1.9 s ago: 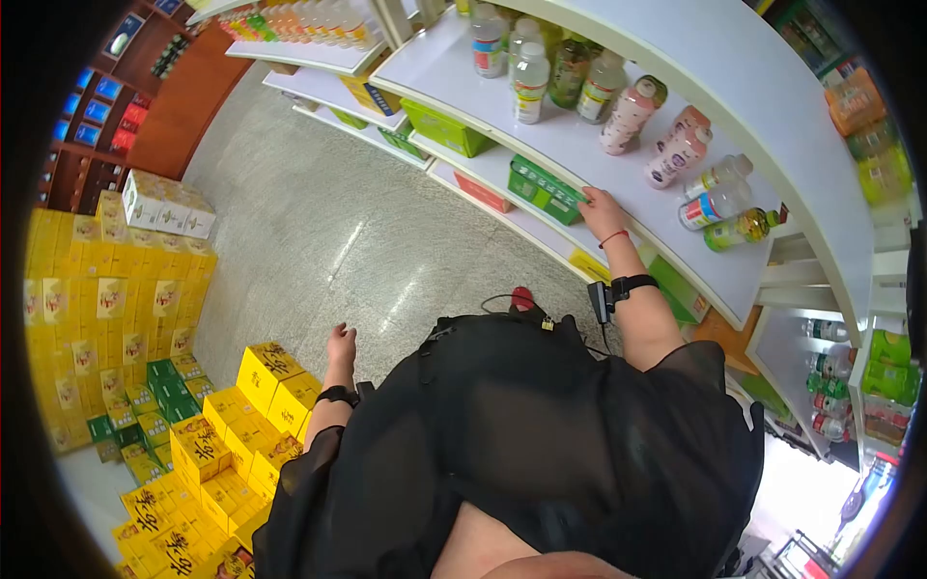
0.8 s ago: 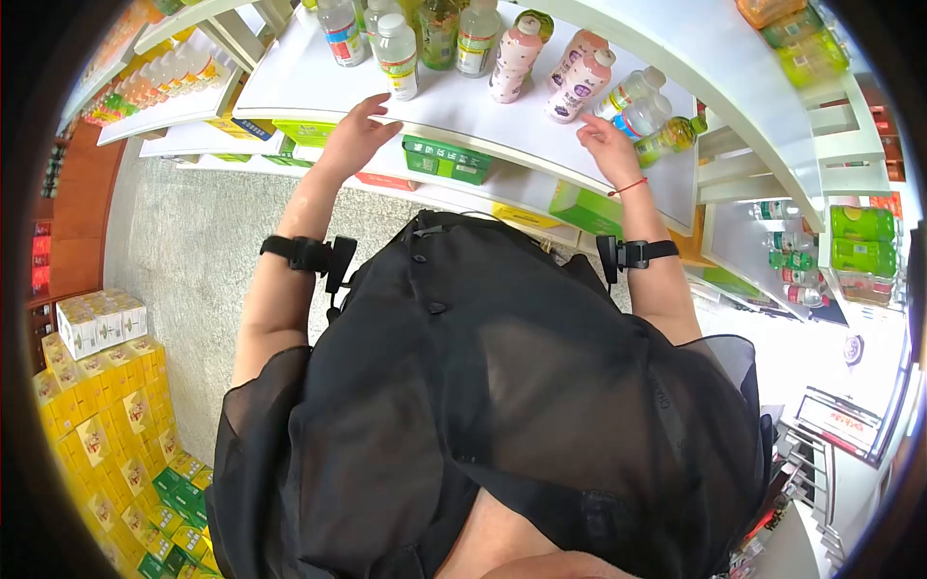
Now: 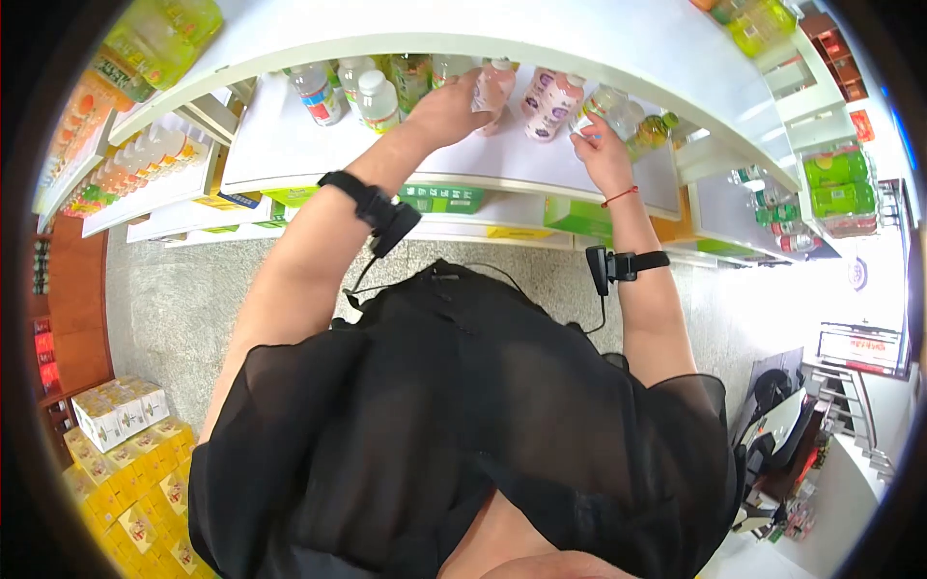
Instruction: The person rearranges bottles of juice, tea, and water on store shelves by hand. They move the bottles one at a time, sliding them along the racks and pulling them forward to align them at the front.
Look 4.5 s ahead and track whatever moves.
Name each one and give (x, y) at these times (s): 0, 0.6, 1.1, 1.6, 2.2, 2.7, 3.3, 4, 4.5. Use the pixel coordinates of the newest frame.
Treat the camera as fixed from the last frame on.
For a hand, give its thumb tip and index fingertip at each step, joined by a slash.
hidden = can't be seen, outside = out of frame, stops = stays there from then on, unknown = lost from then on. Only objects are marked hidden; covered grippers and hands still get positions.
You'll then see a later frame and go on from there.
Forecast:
pink patterned drink bottle: (491, 94) (490, 106) (402, 168) (223, 160) (215, 130) (207, 131) stops
pink bottle with purple label: (555, 109) (554, 109) (551, 117) (501, 142) (264, 150) (239, 122) stops
left hand: (489, 112)/(479, 77) (515, 67)/(508, 51) (382, 137)/(366, 126) (202, 141)/(196, 133) (199, 102)/(205, 88) (191, 105)/(198, 93) (194, 110)/(201, 92) stops
right hand: (570, 137)/(584, 116) (558, 81)/(566, 69) (557, 105)/(560, 91) (509, 118)/(515, 106) (254, 134)/(264, 120) (225, 105)/(238, 92) stops

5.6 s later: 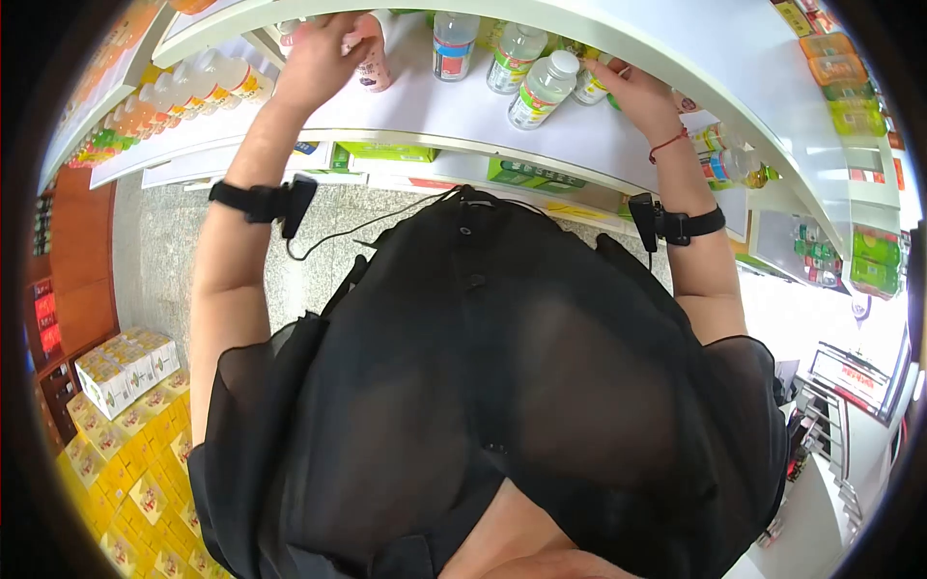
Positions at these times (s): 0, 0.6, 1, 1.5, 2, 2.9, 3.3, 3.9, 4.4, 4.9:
clear bottle with blue-red label: (453, 46) hidden hidden hidden (448, 63) (426, 53) (430, 54) (432, 56) (427, 58) (418, 60)
clear bottle with blue-red label: (726, 168) (726, 168) (726, 168) (726, 168) (726, 168) (726, 168) (722, 170) (635, 172) (490, 86) (474, 70)
clear bottle with yellow-green label: (543, 91) (555, 97) (610, 118) (656, 138) (660, 135) (672, 125) stops
right hand: (582, 63)/(601, 59) (554, 77)/(562, 55) (615, 105)/(619, 82) (665, 121)/(672, 105) (673, 116)/(680, 102) (747, 148)/(759, 144) (738, 157)/(753, 149) (666, 155)/(672, 133) (500, 67)/(508, 40) (475, 53)/(485, 28)

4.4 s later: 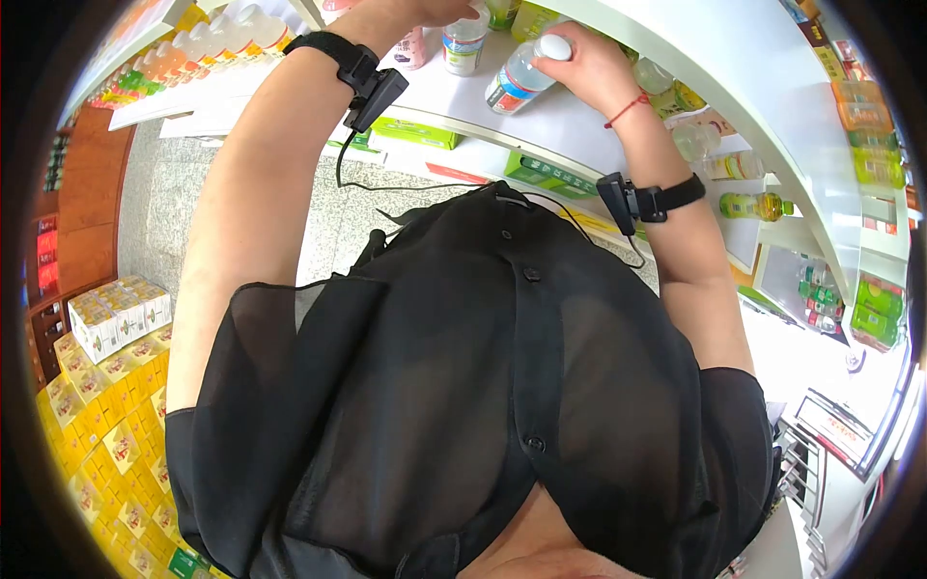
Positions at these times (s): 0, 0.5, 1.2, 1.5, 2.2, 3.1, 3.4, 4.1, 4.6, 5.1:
clear bottle with blue-red label: (524, 75) (506, 57) (517, 59) (520, 60) (529, 66) (531, 61) (531, 59) (544, 67) (572, 78) (572, 78)
clear bottle with yellow-green label: (692, 142) (692, 142) (692, 142) (692, 142) hidden hidden hidden hidden (677, 146) (673, 140)
clear bottle with yellow-green label: (552, 62) (552, 62) (552, 62) (552, 62) (565, 66) (572, 77) (569, 73) (572, 82) (587, 85) (576, 77)
left hand: (487, 10)/outside (477, 14)/outside (475, 24)/outside (497, 44)/(497, 5) (531, 53)/(532, 10) unknown
right hand: (537, 59)/(548, 35) (513, 43)/(526, 21) (516, 37)/(525, 24) (516, 36)/(525, 18) (578, 35)/(591, 10) (585, 56)/(594, 38) (576, 51)/(589, 36) (581, 54)/(591, 34) (705, 142)/(710, 129) (690, 127)/(700, 107)

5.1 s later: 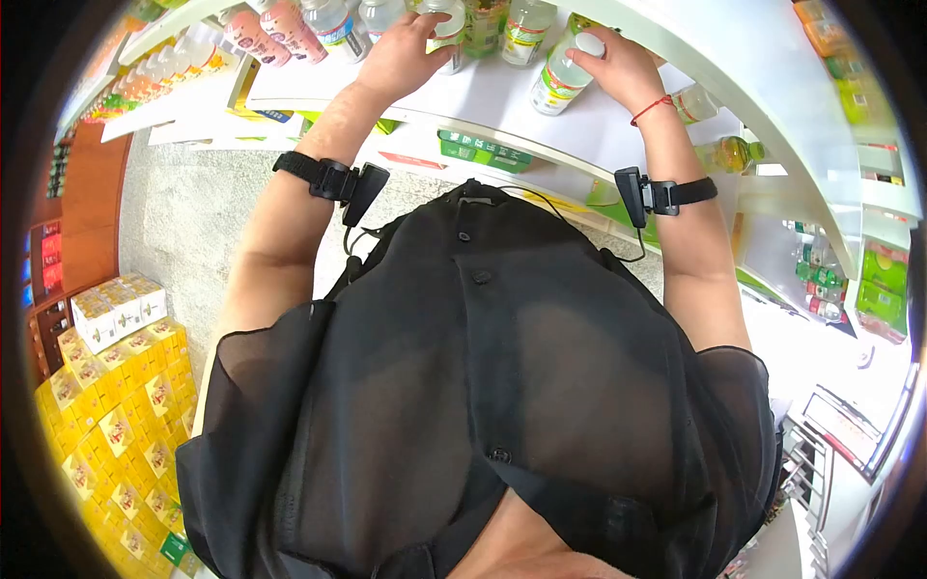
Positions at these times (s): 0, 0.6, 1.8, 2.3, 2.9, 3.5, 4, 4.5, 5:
pink bottle with purple label: (628, 68) (628, 68) (628, 68) (628, 68) (628, 68) (632, 62) (642, 94) (606, 125) (596, 126)
clear bottle with yellow-green label: (565, 75) (498, 48) stops
clear bottle with yellow-green label: (527, 32) hidden (536, 34) (562, 63) (563, 69) stops
left hand: (452, 46)/(448, 13) (398, 98)/(392, 72) (430, 118)/(419, 93) (478, 138)/(458, 111) (493, 155)/(475, 128) (483, 149)/(463, 121) (359, 98)/(343, 85) (286, 69)/(279, 62) (311, 19)/outside
right hand: (567, 49)/(585, 27) (490, 25)/(513, 2) outside (570, 37)/(568, 11) (580, 53)/(573, 20) (649, 16)/(657, 11) (671, 68)/(677, 66) (624, 98)/(635, 96) (600, 99)/(612, 95)

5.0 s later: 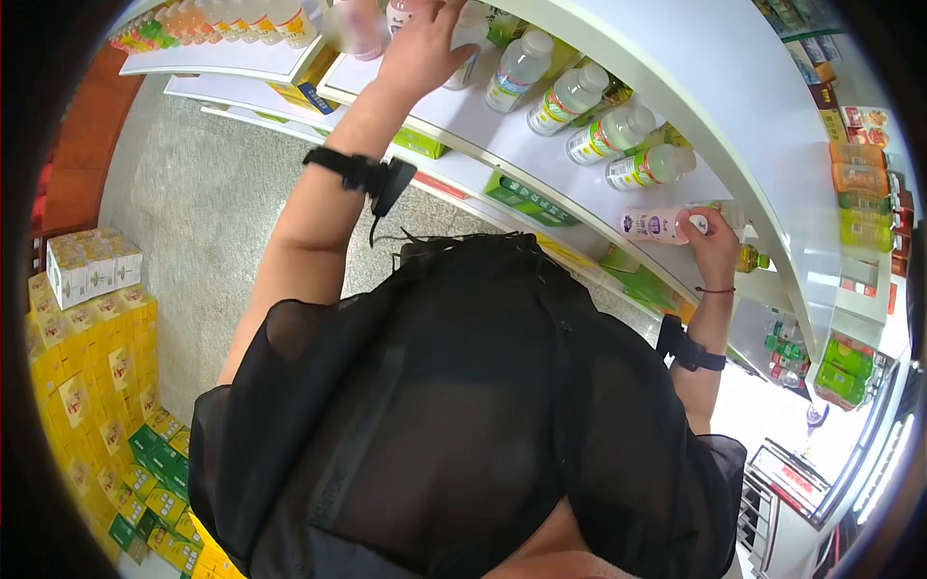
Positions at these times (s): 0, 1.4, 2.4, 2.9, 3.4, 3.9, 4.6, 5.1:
pink bottle with purple label: (660, 226) hidden (473, 55) stops
clear bottle with blue-red label: (463, 51) (360, 150) (421, 130) (509, 102) (528, 94) stops
clear bottle with blue-red label: (517, 72) (517, 72) (576, 145) (608, 191) (640, 227) (648, 239) (626, 187) (573, 124)
clear bottle with yellow-green label: (566, 100) (566, 100) (566, 100) (566, 100) (566, 100) (570, 109) (525, 168) (499, 191)
left hand: (470, 40)/(461, 4) (351, 140)/(346, 108) (423, 117)/(429, 82) (521, 87)/(531, 56) (546, 73)/(551, 39) (597, 103)/(604, 59) (550, 164)/(558, 131) (512, 199)/(519, 163)

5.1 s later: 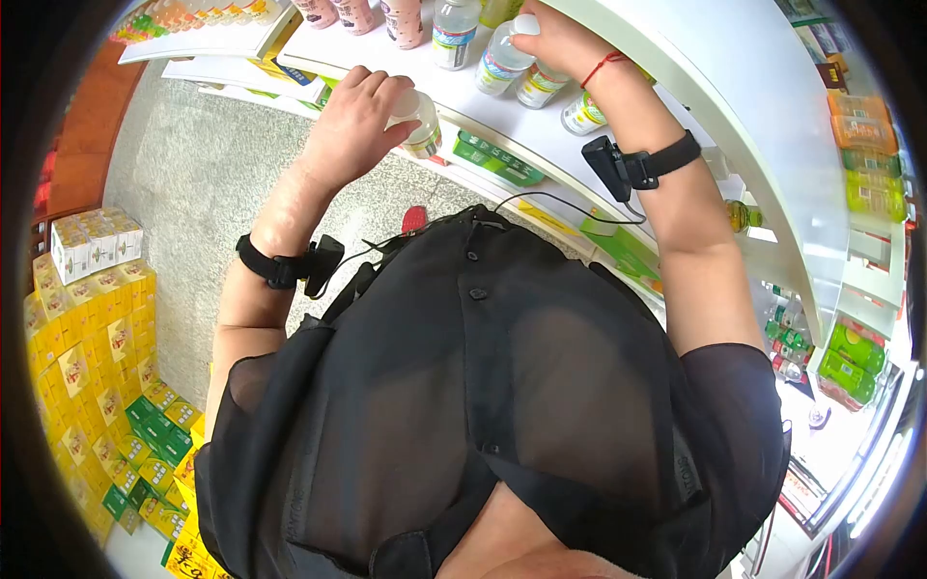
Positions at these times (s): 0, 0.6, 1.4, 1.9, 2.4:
clear bottle with yellow-green label: (417, 126) (432, 138) (453, 137) (564, 146) (639, 155)
left hand: (407, 122)/(407, 84) (422, 137)/(426, 100) (446, 137)/(456, 100) (578, 144)/(604, 112) (669, 158)/(682, 137)
right hand: (515, 42)/(527, 24) (502, 25)/(515, 7) (495, 17)/(504, 1) (650, 123)/(648, 104) (690, 218)/(689, 202)

